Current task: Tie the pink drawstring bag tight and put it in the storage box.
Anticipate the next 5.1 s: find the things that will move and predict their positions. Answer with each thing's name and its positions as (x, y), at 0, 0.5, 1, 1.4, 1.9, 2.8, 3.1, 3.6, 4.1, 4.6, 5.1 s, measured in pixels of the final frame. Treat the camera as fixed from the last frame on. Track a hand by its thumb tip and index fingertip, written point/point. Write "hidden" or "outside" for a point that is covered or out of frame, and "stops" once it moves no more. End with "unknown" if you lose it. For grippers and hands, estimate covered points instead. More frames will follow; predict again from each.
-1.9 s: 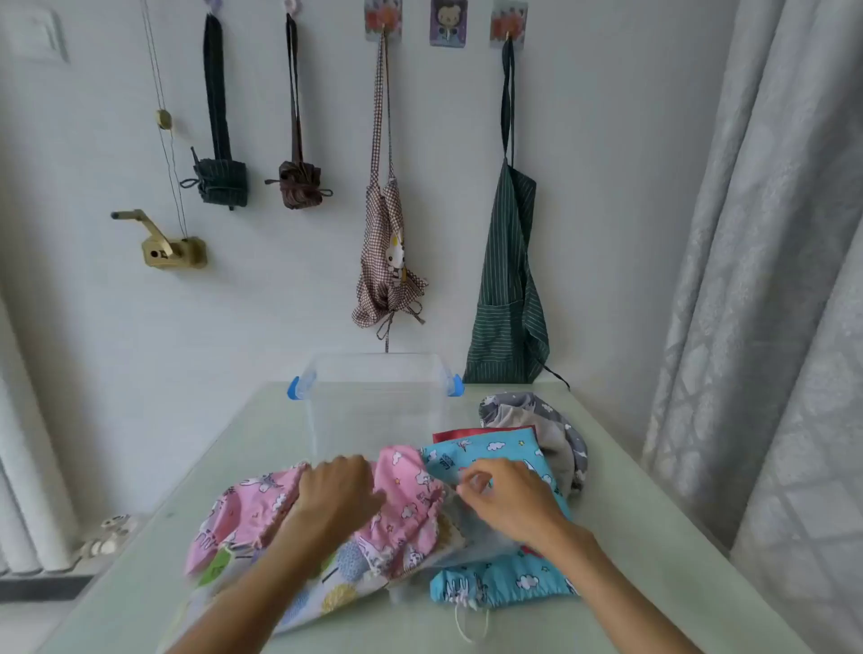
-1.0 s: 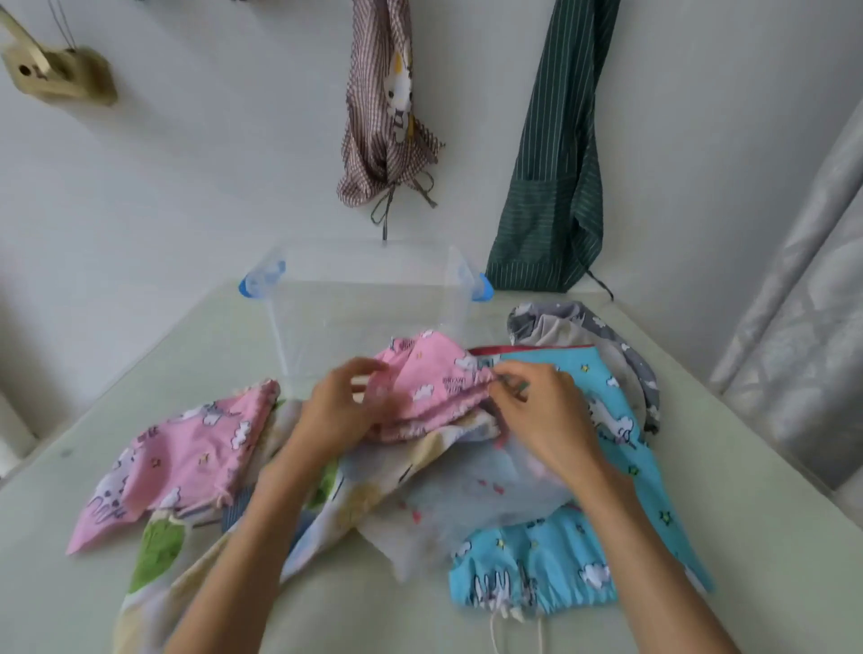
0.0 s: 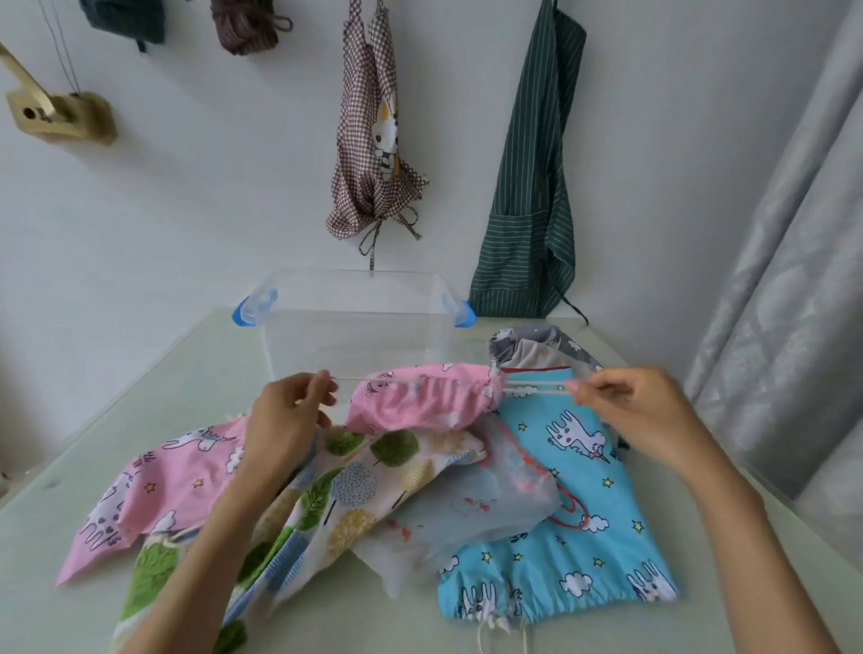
pink cartoon-print drawstring bag: (425, 399) (414, 403) (419, 409) (415, 402) (417, 386) (413, 395) (419, 435) (415, 432) (416, 436) (417, 434) (408, 431)
left hand: (322, 366)/(337, 392) (341, 379)/(343, 363) (423, 399)/(404, 451) (393, 380)/(411, 383) (403, 332)/(411, 335) (412, 321)/(440, 335) (469, 407)/(477, 438) (479, 434)/(466, 481) (451, 392)/(466, 426) (438, 379)/(453, 403) (438, 399)/(444, 387)
right hand: (565, 382)/(570, 403) (571, 394)/(572, 387) (472, 410)/(469, 414) (465, 409)/(464, 433) (475, 366)/(468, 376) (452, 403)/(467, 446) (508, 389)/(531, 432) (481, 344)/(462, 350) (462, 370)/(469, 387) (454, 404)/(455, 390) (445, 409)/(441, 418)

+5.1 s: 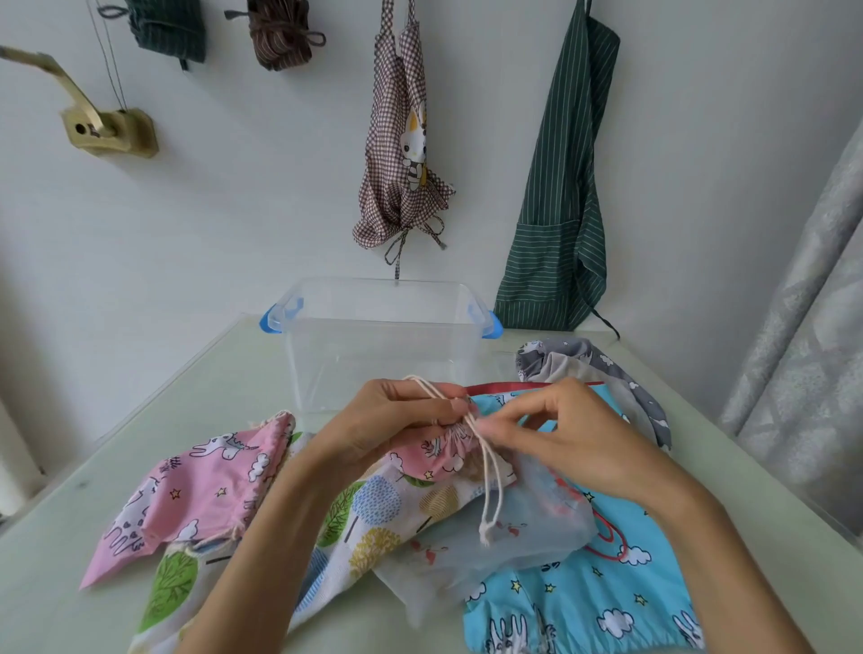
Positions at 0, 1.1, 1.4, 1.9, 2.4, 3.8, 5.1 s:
pink cartoon-print drawstring bag: (436, 445) (443, 434) (446, 435) (448, 422) (439, 409) (438, 429) (438, 438)
left hand: (467, 413)/(474, 400) (469, 394)/(467, 382) (471, 391)/(478, 399) (451, 369)/(455, 400) (433, 355)/(438, 369) (446, 372)/(464, 388) (454, 399)/(463, 420)
right hand: (476, 423)/(471, 434) (465, 405)/(456, 399) (498, 399)/(508, 400) (526, 369)/(531, 393) (530, 346)/(533, 386) (500, 363)/(510, 397) (494, 388)/(480, 392)

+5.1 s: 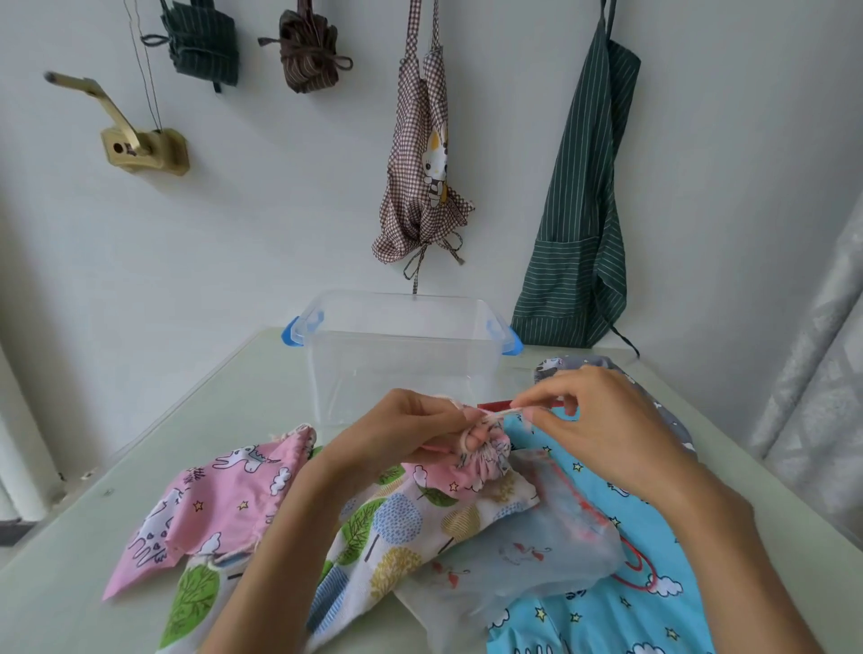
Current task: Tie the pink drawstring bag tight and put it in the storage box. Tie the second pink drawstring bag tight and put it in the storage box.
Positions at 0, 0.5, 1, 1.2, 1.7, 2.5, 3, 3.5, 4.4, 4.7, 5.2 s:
pink cartoon-print drawstring bag: (461, 456) (454, 451) (463, 445) (460, 436) (460, 427) (436, 439) (432, 427) (447, 269) (395, 380) stops
left hand: (478, 416)/(486, 438) (469, 434)/(477, 425) (471, 405)/(481, 393) (476, 389)/(464, 394) (472, 374)/(477, 369) (429, 393)/(405, 419) (409, 408)/(407, 389) (409, 235)/(407, 243) (396, 335)/(393, 350) (375, 322)/(389, 319) (242, 471)/(217, 494)
right hand: (519, 406)/(505, 410) (478, 432)/(457, 401) (472, 424)/(478, 423) (484, 395)/(475, 407) (493, 366)/(490, 372) (486, 409)/(475, 390) (469, 416)/(442, 387) (494, 231)/(495, 195) (436, 335)/(434, 353) (438, 333)/(438, 319) (284, 431)/(308, 433)

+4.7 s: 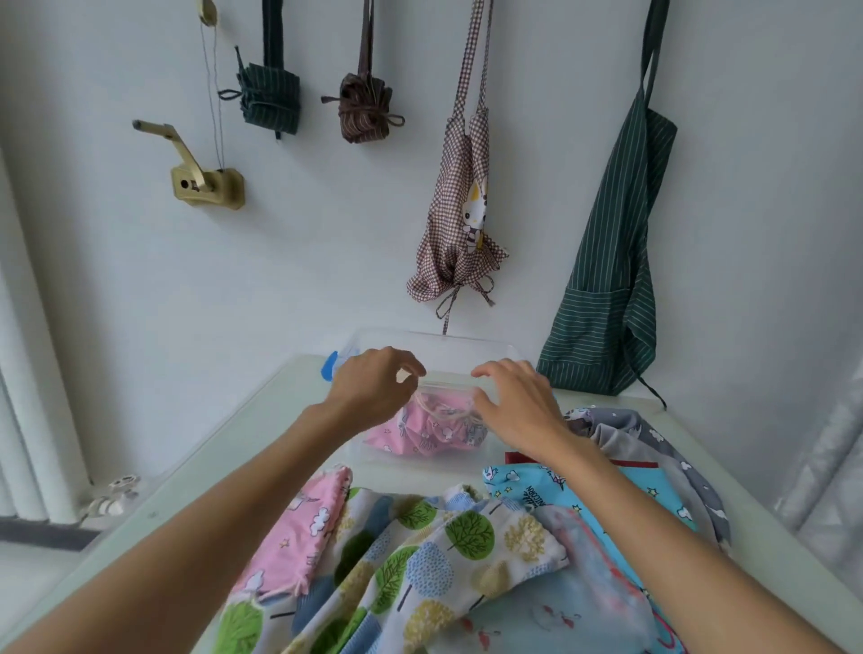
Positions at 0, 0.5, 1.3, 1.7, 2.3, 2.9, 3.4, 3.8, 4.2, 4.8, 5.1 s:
pink cartoon-print drawstring bag: (297, 537) (281, 539) (490, 506) (498, 504) (498, 478) (489, 483) (496, 487) (485, 486) (497, 489) (461, 481) (458, 488)
left hand: (414, 371)/(426, 367) (280, 507)/(254, 528) (438, 450)/(439, 454) (509, 572)/(469, 539) (448, 511)/(440, 516) (373, 490)/(365, 472) (486, 496)/(465, 490) (454, 454)/(447, 452) (495, 498)/(490, 524) (445, 423)/(458, 436) (438, 432)/(447, 441)
right hand: (473, 384)/(472, 368) (325, 474)/(343, 473) (523, 521)/(528, 507) (534, 468)/(532, 491) (567, 445)/(555, 445) (596, 505)/(590, 489) (519, 506)/(529, 517) (525, 493)/(531, 512) (530, 497)/(532, 512) (492, 488)/(488, 493) (477, 503)/(472, 511)

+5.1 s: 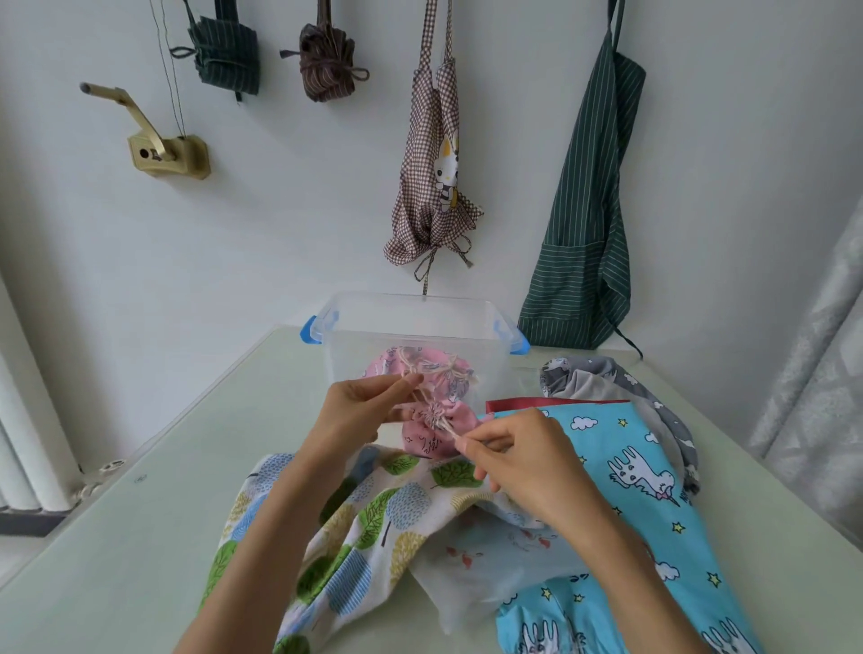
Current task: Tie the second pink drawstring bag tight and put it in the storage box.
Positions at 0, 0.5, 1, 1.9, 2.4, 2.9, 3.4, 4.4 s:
pink cartoon-print drawstring bag: (438, 426) (469, 459) (469, 454) (458, 436) (433, 428) (443, 437) (455, 439) (449, 422)
left hand: (416, 374)/(426, 383) (487, 455)/(484, 495) (482, 432)/(473, 470) (470, 416)/(475, 413) (452, 406)/(453, 400) (447, 401)/(452, 393) (465, 406)/(451, 407) (451, 383)/(445, 393)
right hand: (456, 435)/(452, 444) (510, 401)/(539, 453) (515, 414)/(491, 398) (495, 455)/(489, 446) (454, 409)/(438, 383) (460, 420)/(458, 420) (466, 407)/(458, 405) (490, 362)/(486, 380)

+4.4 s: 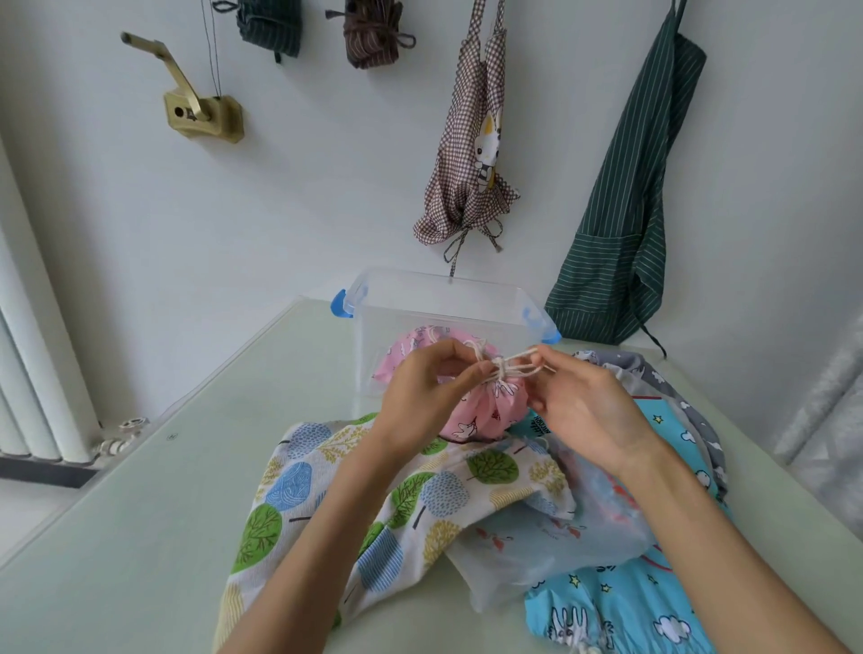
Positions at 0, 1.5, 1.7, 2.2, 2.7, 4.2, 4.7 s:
pink cartoon-print drawstring bag: (485, 405) (482, 411) (480, 418) (485, 418) (495, 460) (495, 428) (494, 431)
left hand: (491, 366)/(483, 375) (455, 360)/(463, 362) (458, 365)/(463, 373) (487, 354)/(511, 356) (525, 425)/(525, 452) (503, 405)/(511, 392) (501, 401)/(501, 387)
right hand: (534, 348)/(530, 365) (538, 386)/(545, 416) (528, 403)/(539, 432) (532, 407)/(555, 446) (558, 370)/(578, 420) (530, 378)/(511, 384) (512, 403)/(511, 408)

